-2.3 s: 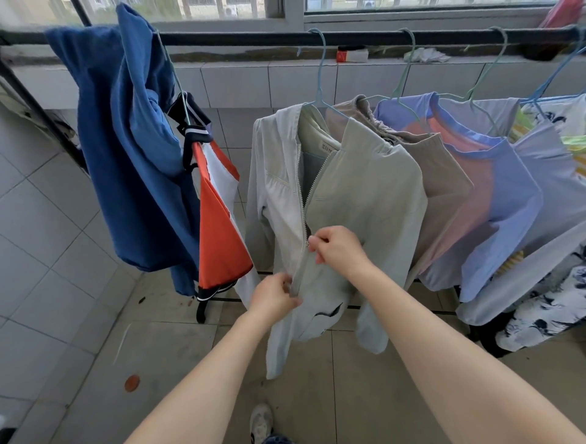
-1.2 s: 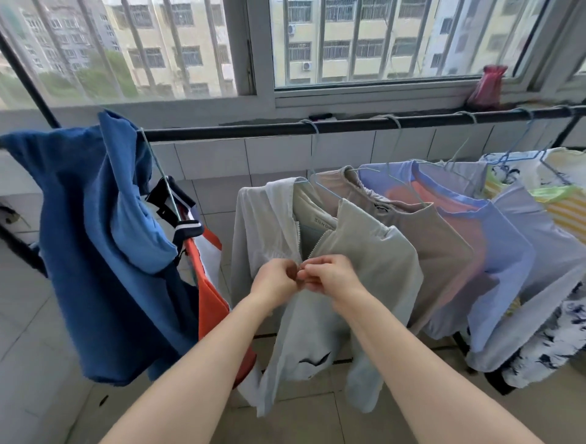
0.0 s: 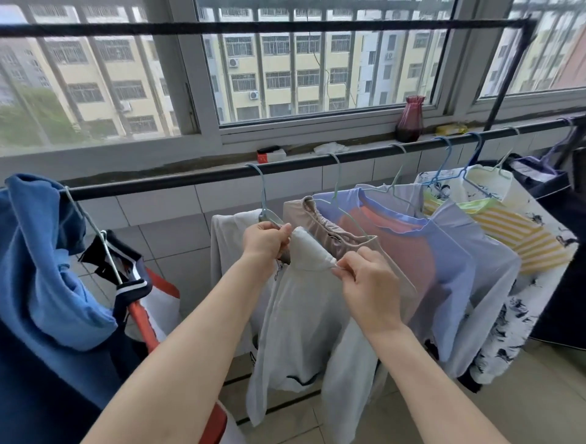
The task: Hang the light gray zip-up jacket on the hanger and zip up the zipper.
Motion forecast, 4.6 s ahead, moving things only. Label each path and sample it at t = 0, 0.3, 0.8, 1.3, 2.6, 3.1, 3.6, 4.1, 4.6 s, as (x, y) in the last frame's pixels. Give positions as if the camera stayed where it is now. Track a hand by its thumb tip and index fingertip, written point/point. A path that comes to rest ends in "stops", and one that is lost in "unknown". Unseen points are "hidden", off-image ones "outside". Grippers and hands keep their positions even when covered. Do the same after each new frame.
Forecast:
light gray zip-up jacket: (302, 311) (307, 316) (303, 320) (315, 321) (292, 307) (301, 314) (288, 311) stops
left hand: (290, 228)/(285, 235) (293, 222)/(291, 231) (286, 222)/(287, 235) (326, 244)/(317, 251) (253, 211)/(256, 209) (234, 228)/(239, 229) (224, 229)/(227, 230) (212, 227)/(218, 234) (242, 216)/(245, 225)
right hand: (334, 269)/(342, 272) (342, 283)/(355, 267) (378, 292)/(375, 296) (368, 286)/(368, 287) (294, 250)/(293, 244) (280, 217)/(270, 220) (276, 215)/(272, 208) (276, 223)/(274, 226) (266, 223)/(268, 226)

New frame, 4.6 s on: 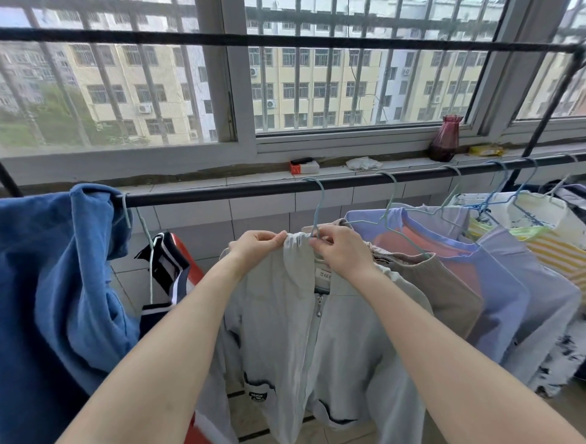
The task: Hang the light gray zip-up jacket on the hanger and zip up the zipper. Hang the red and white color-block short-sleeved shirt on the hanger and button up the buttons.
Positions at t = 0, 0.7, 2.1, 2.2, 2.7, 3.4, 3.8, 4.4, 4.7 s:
light gray zip-up jacket: (319, 330) (329, 330) (350, 341) (356, 345) (381, 349) stops
red and white short-sleeved shirt: (188, 343) (188, 343) (188, 343) (188, 343) (188, 343) (216, 397) (272, 365) (317, 358) (288, 356)
pale green wire hanger: (151, 245) (151, 245) (151, 245) (151, 245) (151, 245) (160, 245) (233, 228) (265, 231) (257, 226)
left hand: (286, 230)/(286, 238) (287, 234)/(287, 235) (348, 337)/(345, 316) (347, 341)/(343, 321) (241, 326)/(233, 310) (185, 336)/(191, 300) (218, 312)/(200, 297) (260, 286)/(272, 270) (223, 272)/(206, 256)
right hand: (311, 239)/(313, 242) (380, 284)/(382, 278) (421, 388)/(413, 383) (416, 368)/(416, 348) (295, 353)/(280, 336) (209, 303)/(201, 290) (287, 274)/(276, 267) (289, 262)/(290, 235) (281, 246)/(270, 243)

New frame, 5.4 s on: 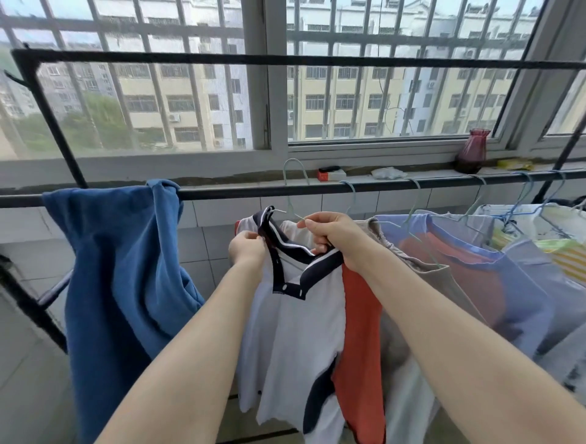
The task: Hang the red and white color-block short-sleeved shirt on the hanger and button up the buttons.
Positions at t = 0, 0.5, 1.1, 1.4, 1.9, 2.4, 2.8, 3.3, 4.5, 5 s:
red and white short-sleeved shirt: (307, 330) (312, 316) (308, 350) (316, 370) (343, 394) (313, 387) (269, 400) (282, 402) (291, 358) (300, 369)
pale green wire hanger: (291, 212) (294, 202) (279, 246) (302, 266) (342, 287) (353, 267) (352, 294) (317, 324) (328, 290) (337, 282)
left hand: (257, 241)/(262, 240) (265, 226)/(265, 216) (264, 255)/(248, 242) (254, 274)/(257, 265) (259, 295)/(267, 298) (256, 284)/(262, 287) (258, 286)/(264, 281) (244, 279)/(251, 286) (222, 226)/(239, 230) (232, 250)/(231, 252)
right hand: (306, 225)/(299, 230) (304, 213)/(296, 219) (286, 254)/(276, 258) (309, 274)/(296, 280) (326, 278)/(319, 282) (355, 249)/(345, 236) (325, 255)/(311, 254) (298, 274)/(309, 293) (332, 273)/(337, 282) (343, 264)/(346, 276)

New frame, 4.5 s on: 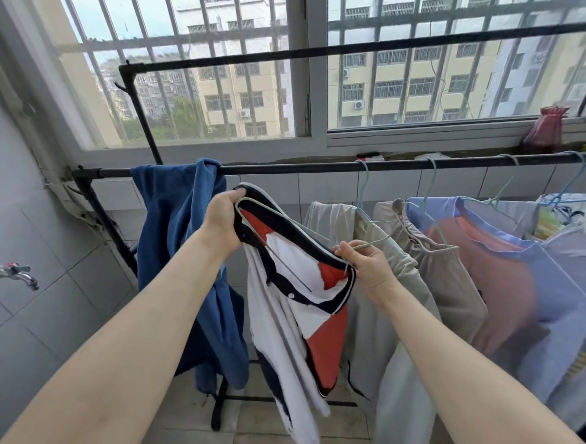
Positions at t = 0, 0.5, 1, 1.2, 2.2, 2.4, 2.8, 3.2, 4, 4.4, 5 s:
red and white short-sleeved shirt: (293, 307) (303, 321) (319, 321) (322, 314) (333, 317) (319, 319) (271, 320) (272, 308) (292, 319) (292, 325) (266, 340)
pale green wire hanger: (320, 249) (335, 246) (332, 244) (336, 232) (352, 221) (338, 209) (325, 222) (316, 223) (307, 217) stops
left hand: (247, 195)/(259, 199) (256, 217)/(256, 219) (246, 229)/(258, 228) (266, 217)/(278, 217) (248, 228)/(254, 227) (259, 237)/(269, 237) (262, 238)/(274, 236) (256, 218)/(269, 214) (266, 224)/(276, 226) (256, 270)/(266, 265) (249, 259)/(256, 259)
right hand: (337, 242)/(341, 250) (351, 237)/(353, 248) (333, 235)/(341, 249) (330, 222)/(337, 236) (364, 208)/(365, 223) (351, 187)/(348, 203) (320, 193)/(322, 208) (309, 207)/(313, 216) (295, 218)/(292, 233) (306, 220)/(302, 231) (288, 258)/(290, 270)

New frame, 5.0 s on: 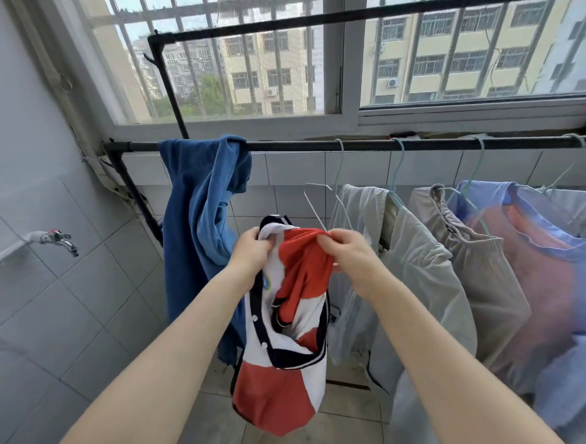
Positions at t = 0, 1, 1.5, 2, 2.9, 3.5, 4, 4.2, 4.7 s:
red and white short-sleeved shirt: (286, 320) (323, 317) (282, 323) (313, 319) (295, 307) (339, 337) (328, 305) (321, 299) (296, 317)
left hand: (271, 238)/(278, 239) (294, 246)/(296, 254) (287, 231)/(294, 235) (282, 247)/(278, 246) (289, 200)/(297, 219) (306, 251)/(300, 261) (308, 266)/(304, 263) (291, 246)/(289, 253) (271, 207)/(279, 213)
right hand: (312, 239)/(313, 252) (337, 219)/(335, 227) (296, 275)/(301, 274) (328, 223)/(322, 223) (306, 268)/(310, 269) (317, 230)/(311, 239) (321, 222)/(317, 232) (332, 220)/(335, 235) (336, 240)/(336, 240)

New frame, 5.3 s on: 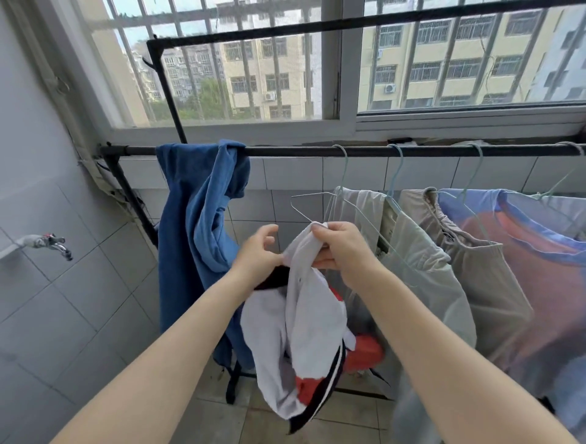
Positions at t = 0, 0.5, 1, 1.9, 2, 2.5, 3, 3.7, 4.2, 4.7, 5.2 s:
red and white short-sleeved shirt: (300, 325) (312, 319) (293, 314) (285, 316) (297, 317) (335, 320) (296, 300) (339, 330) (296, 312) (306, 317) (305, 327)
left hand: (281, 255)/(282, 230) (293, 253)/(295, 266) (285, 221)/(295, 230) (256, 210)/(262, 218) (243, 220)/(250, 225) (316, 245)/(307, 258) (258, 222)/(266, 241) (309, 280)/(313, 280) (300, 203)/(306, 219) (278, 225)/(287, 235) (283, 219)/(294, 230)
right hand: (311, 230)/(309, 239) (329, 207)/(322, 216) (303, 267)/(309, 276) (312, 254)/(322, 268) (312, 240)/(321, 251) (314, 216)/(317, 232) (351, 236)/(346, 240) (337, 213)/(330, 220) (307, 235)/(313, 237) (329, 228)/(326, 239) (311, 238)/(307, 224)

